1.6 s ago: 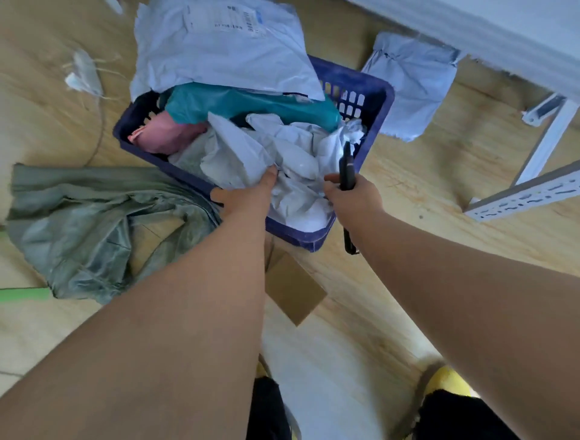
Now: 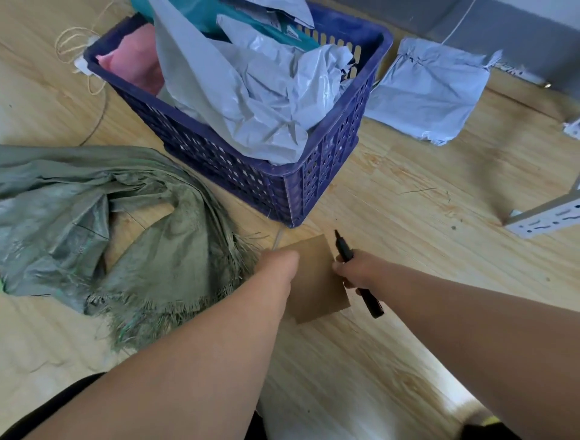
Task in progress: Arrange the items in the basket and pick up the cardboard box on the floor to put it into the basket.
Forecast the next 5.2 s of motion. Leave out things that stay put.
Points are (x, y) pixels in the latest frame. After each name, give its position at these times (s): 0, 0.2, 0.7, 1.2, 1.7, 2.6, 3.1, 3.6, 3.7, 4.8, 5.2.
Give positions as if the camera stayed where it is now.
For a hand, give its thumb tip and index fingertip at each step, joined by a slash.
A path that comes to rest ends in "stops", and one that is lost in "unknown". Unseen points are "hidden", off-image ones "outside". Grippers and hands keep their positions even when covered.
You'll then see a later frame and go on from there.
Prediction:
small brown cardboard box: (315, 278) (355, 239) outside outside outside (315, 32) (355, 44) stops
black utility knife: (359, 275) (395, 246) (509, 13) (432, 11) outside outside outside (288, 27) (288, 38) (420, 148) (416, 135)
large grey mailer bag with label: (276, 9) (276, 9) (276, 9) (276, 9) outside outside outside outside (231, 4) (293, 13) (293, 13)
plain grey mailer bag: (430, 89) (430, 89) (430, 89) (430, 89) (430, 89) (430, 89) (430, 89) (430, 89) (430, 89) (430, 89) (458, 66)
left hand: (301, 254)/(282, 254) (347, 207)/(319, 199) outside (338, 30)/(337, 2) (278, 6)/outside (210, 32)/(209, 2) (249, 35)/(266, 4) (250, 40)/(236, 4) (260, 69)/(246, 44) (395, 122)/(392, 109) (386, 129)/(383, 115)
right hand: (331, 265)/(340, 261) (375, 223)/(380, 227) (480, 15)/(473, 18) outside outside (332, 9)/outside outside (283, 40)/(283, 34) (282, 48)/(286, 43) (435, 158)/(428, 151) (431, 148)/(426, 129)

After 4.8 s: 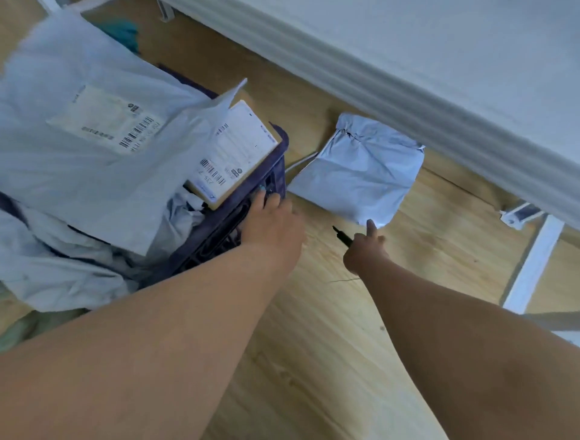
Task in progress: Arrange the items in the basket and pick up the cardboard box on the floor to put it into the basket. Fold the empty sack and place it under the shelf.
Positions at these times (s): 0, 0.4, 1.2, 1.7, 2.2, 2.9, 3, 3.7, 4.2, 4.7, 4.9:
green woven sack: (36, 327) (36, 327) (36, 327) (36, 327) (36, 327) (36, 327) (36, 327) (36, 327) outside outside hidden
black utility knife: (344, 238) (345, 219) (361, 191) (135, 4) (122, 79) (81, 124) (59, 87) outside (63, 327) outside outside
plain grey mailer bag: (362, 171) (366, 169) (398, 222) (119, 12) outside (14, 108) (14, 112) (23, 116) stops
left hand: (292, 231)/(295, 211) (288, 232)/(291, 212) (289, 192)/(319, 138) outside (65, 169)/(67, 156) (49, 193)/(25, 152) (24, 150)/(5, 128) outside (84, 359)/(69, 346) outside outside
right hand: (358, 253)/(355, 240) (358, 237)/(357, 212) (354, 216)/(354, 200) (126, 47)/(122, 29) (123, 108)/(136, 115) (81, 150)/(82, 137) (55, 110)/(59, 102) outside (53, 348)/(76, 335) outside outside

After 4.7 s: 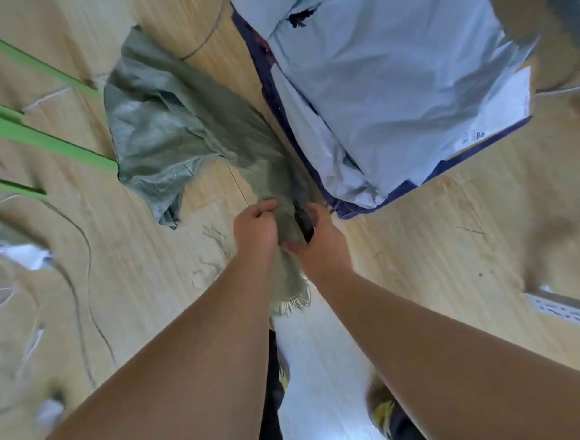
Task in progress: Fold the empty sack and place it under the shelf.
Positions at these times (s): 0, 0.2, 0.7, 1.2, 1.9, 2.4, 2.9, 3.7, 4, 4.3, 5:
green woven sack: (213, 141) (74, 52) hidden hidden hidden hidden hidden hidden hidden hidden hidden
black utility knife: (304, 224) (310, 244) hidden hidden hidden hidden hidden hidden hidden hidden hidden
left hand: (266, 219)/(282, 202) (270, 254)/(294, 229) (328, 397)/(326, 229) unknown
right hand: (280, 240)/(304, 204) (298, 269)/(303, 235) unknown

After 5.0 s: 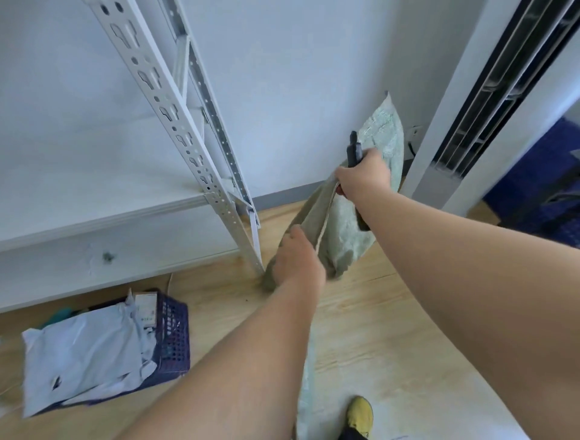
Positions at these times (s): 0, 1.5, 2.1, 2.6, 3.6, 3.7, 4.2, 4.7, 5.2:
green woven sack: (340, 218) (372, 239) (377, 229) (372, 184) (347, 193) (341, 195) (343, 203) (332, 225) (315, 240)
black utility knife: (357, 177) (453, 148) (392, 161) (428, 132) (418, 234) (411, 236) (430, 178) (404, 209) (402, 209)
left hand: (309, 261)/(296, 231) (310, 188)/(325, 181) (373, 168)/(363, 159) (346, 192)/(321, 177) (298, 163)/(311, 164) (295, 162)/(307, 168) (314, 165)/(299, 179) (307, 156)/(293, 181) (277, 176)/(268, 183)
right hand: (343, 170)/(349, 164) (465, 166)/(449, 155) (388, 171)/(385, 156) (400, 133)/(401, 122) (413, 195)/(412, 212) (396, 202)/(400, 216) (431, 135)/(426, 151) (387, 178)/(392, 186) (382, 184)/(393, 188)

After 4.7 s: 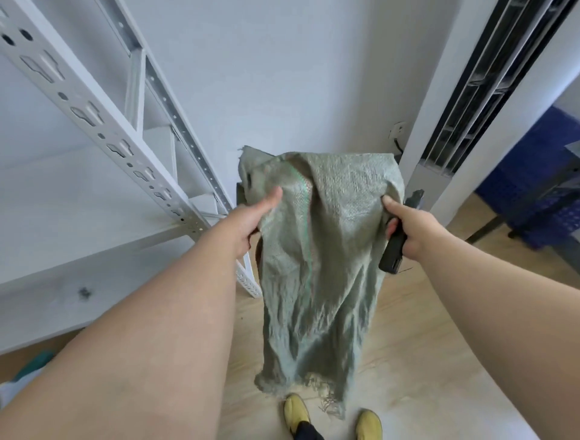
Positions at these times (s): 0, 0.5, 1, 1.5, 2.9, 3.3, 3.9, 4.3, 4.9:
green woven sack: (322, 259) (301, 272) (292, 246) (291, 232) (305, 222) (304, 169) (277, 177) (280, 225) (283, 234)
black utility knife: (400, 234) (398, 232) (384, 225) (398, 210) (374, 196) (351, 162) (325, 212) (326, 260) (318, 265)
left hand: (286, 187)/(275, 208) (256, 205)/(247, 211) (245, 204)/(222, 200) (233, 195)/(213, 178) (262, 200)/(259, 198) (268, 171)/(261, 173) (256, 218)/(254, 217) (277, 277)/(265, 282) (291, 280)/(285, 275)
right hand: (378, 200)/(385, 207) (373, 205)/(385, 209) (355, 209)/(376, 201) (378, 191)/(397, 179) (354, 191)/(352, 186) (336, 159)/(335, 155) (315, 210)/(312, 208) (317, 259)/(315, 257) (319, 271)/(318, 268)

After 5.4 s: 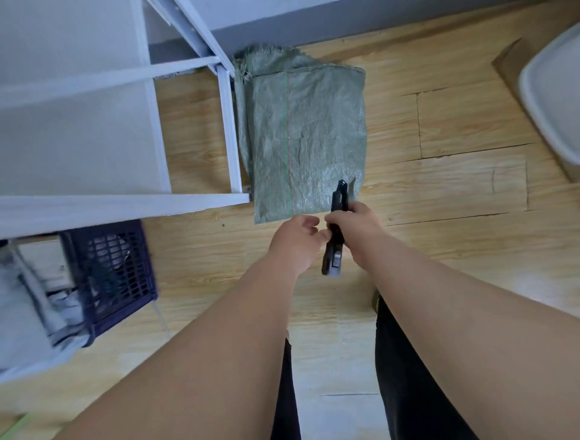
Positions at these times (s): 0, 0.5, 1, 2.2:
black utility knife: (336, 229) (369, 143) hidden hidden
left hand: (329, 229)/(318, 219) (380, 189)/(380, 189) unknown
right hand: (325, 218)/(331, 209) (364, 105)/(351, 105) unknown

